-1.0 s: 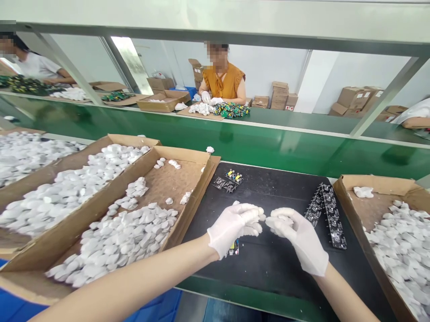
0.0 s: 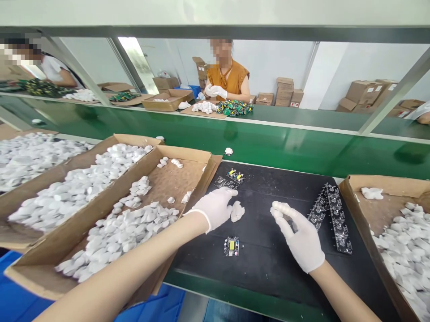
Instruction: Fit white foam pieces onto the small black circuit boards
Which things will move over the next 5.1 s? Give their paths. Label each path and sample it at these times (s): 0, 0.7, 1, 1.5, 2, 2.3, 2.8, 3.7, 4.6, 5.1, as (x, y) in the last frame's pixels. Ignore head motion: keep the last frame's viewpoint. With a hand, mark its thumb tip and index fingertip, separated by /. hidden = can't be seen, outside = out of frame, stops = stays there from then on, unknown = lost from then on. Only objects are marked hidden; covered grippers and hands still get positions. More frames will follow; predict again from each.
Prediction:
small black circuit board: (220, 182) (220, 182) (220, 182) (220, 182) (220, 182) (220, 182) (220, 182) (220, 182) (226, 184) (266, 224)
small white foam lump: (236, 211) (256, 230) (261, 231) (259, 234) (259, 234) (263, 239) (263, 241) (230, 210) (227, 209) (227, 209)
left hand: (244, 207)/(244, 199) (265, 232)/(258, 216) (259, 239)/(262, 228) (264, 246)/(263, 237) (270, 246)/(264, 233) (266, 248)/(264, 243) (274, 246)/(265, 236) (233, 206)/(234, 210) (235, 192)/(237, 181) (266, 238)/(267, 212)
right hand: (275, 216)/(272, 206) (268, 229)/(264, 220) (262, 236)/(257, 234) (261, 235)/(264, 238) (266, 236)/(264, 236) (271, 243)/(266, 241) (265, 241)/(268, 240) (290, 229)/(288, 220) (279, 223)/(271, 207) (289, 225)/(285, 215)

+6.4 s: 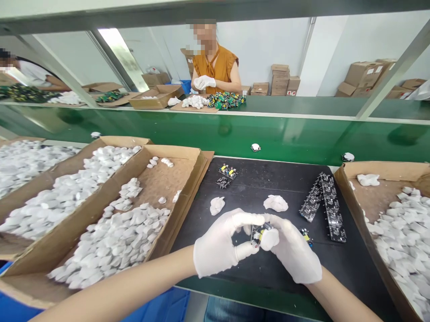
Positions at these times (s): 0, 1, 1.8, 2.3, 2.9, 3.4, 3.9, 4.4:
small black circuit board: (259, 234) (259, 233) (261, 234) (262, 243) (261, 245) (262, 245) (259, 240) (259, 239)
left hand: (257, 244)/(263, 223) (259, 242)/(264, 218) (261, 243)/(263, 219) (262, 246)/(269, 228) (259, 246)/(267, 231) (261, 248)/(268, 230) (261, 250)/(267, 226) (261, 251)/(261, 224)
right hand: (271, 221)/(264, 233) (260, 233)/(259, 238) (256, 238)/(257, 237) (260, 230)/(261, 241) (260, 229)/(252, 235) (261, 231)/(257, 241) (259, 234)/(264, 248) (266, 230)/(259, 249)

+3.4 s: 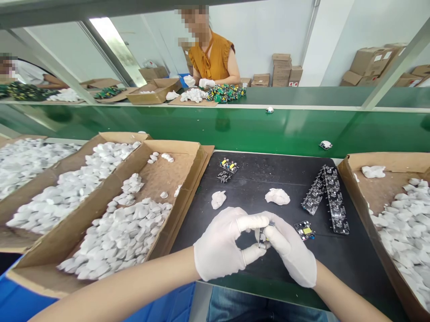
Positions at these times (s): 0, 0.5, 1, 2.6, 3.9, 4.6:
small black circuit board: (263, 237) (260, 233) (260, 232) (256, 233) (256, 235) (250, 236)
white foam piece: hidden (265, 231) (264, 227) (262, 232) (260, 233) (256, 234)
left hand: (263, 240)/(269, 223) (262, 242)/(268, 219) (262, 244)/(262, 217) (265, 241)/(267, 217) (263, 244)/(270, 221) (261, 233)/(262, 220)
right hand: (262, 224)/(259, 234) (261, 227)/(265, 241) (268, 223)/(260, 241) (269, 222)/(252, 240) (264, 220)/(255, 245) (258, 224)/(252, 240)

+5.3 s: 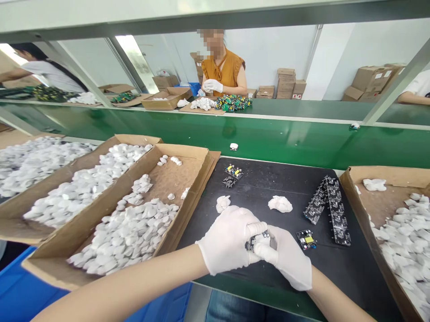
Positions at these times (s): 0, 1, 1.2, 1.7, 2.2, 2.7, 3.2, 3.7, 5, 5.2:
small black circuit board: (259, 241) (259, 239) (260, 241) (257, 244) (256, 235) (256, 235) (257, 238) hidden (268, 159) (268, 159)
large white foam lump: (280, 204) (280, 204) (280, 204) (280, 204) (280, 204) (280, 204) (280, 204) (280, 204) (289, 213) (277, 211)
white foam piece: (262, 242) (263, 240) (263, 241) (262, 243) (258, 234) (259, 235) (259, 238) hidden (268, 157) (268, 157)
left hand: (263, 246)/(267, 236) (261, 249)/(274, 228) (266, 256)/(273, 235) (263, 243)/(270, 236) (262, 249)/(269, 226) (269, 263)/(269, 229) (266, 250)/(269, 230) (264, 240)/(267, 226) (287, 220)/(288, 212) (278, 219)/(274, 210)
right hand: (250, 245)/(253, 244) (270, 226)/(259, 248) (258, 242)/(259, 255) (262, 232)/(254, 250) (259, 230)/(261, 252) (255, 235)/(263, 253) (250, 245)/(256, 249) (258, 228)/(255, 239) (257, 243)/(254, 255) (279, 220)/(271, 223)

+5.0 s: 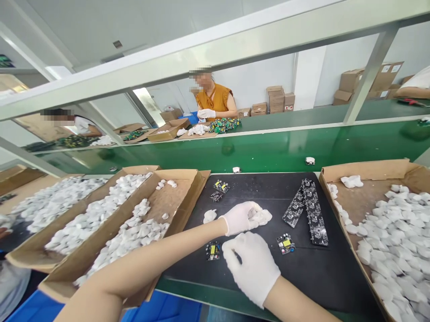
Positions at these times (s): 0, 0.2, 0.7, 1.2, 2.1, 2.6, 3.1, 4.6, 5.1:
large white foam lump: (261, 216) (248, 215) (232, 230) (225, 230) (230, 234) (224, 229) (226, 232) (227, 233) (223, 232)
left hand: (264, 224)/(264, 217) (251, 224)/(250, 216) (230, 242)/(236, 224) (229, 232)/(228, 226) (234, 233)/(232, 231) (233, 227)/(225, 229) (236, 231)/(228, 231) (234, 239)/(232, 232) (236, 236)/(232, 230)
right hand: (230, 248)/(228, 261) (246, 223)/(240, 227) (237, 231)/(237, 216) (231, 229)/(234, 218) (240, 237)/(232, 228) (245, 221)/(244, 217) (236, 227)/(238, 226) (239, 236)/(233, 232) (235, 224)/(238, 223)

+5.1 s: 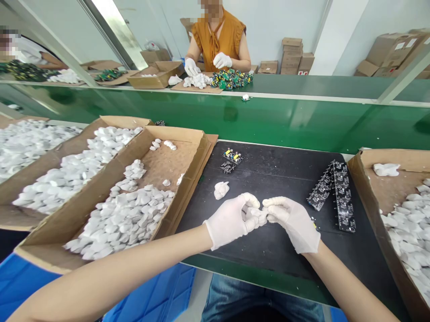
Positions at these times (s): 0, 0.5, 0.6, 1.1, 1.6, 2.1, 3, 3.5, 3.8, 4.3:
small white foam lump: (221, 190) (221, 190) (221, 190) (221, 190) (221, 190) (221, 190) (225, 188) (246, 194) (258, 209) (264, 209)
left hand: (263, 218)/(257, 211) (257, 218)/(260, 210) (258, 214)/(261, 213) (257, 227)/(269, 214) (256, 222)/(262, 212) (241, 197)/(252, 187) (228, 196)/(224, 191) (253, 197)/(239, 192) (260, 217)/(250, 204) (261, 211)/(253, 206)
right hand: (267, 207)/(265, 204) (265, 221)/(261, 213) (266, 222)/(262, 214) (265, 219)/(270, 214) (277, 209)/(272, 197) (270, 210)/(266, 203) (276, 202)/(271, 197) (280, 196)/(270, 204) (262, 216)/(259, 209) (267, 215)/(264, 211)

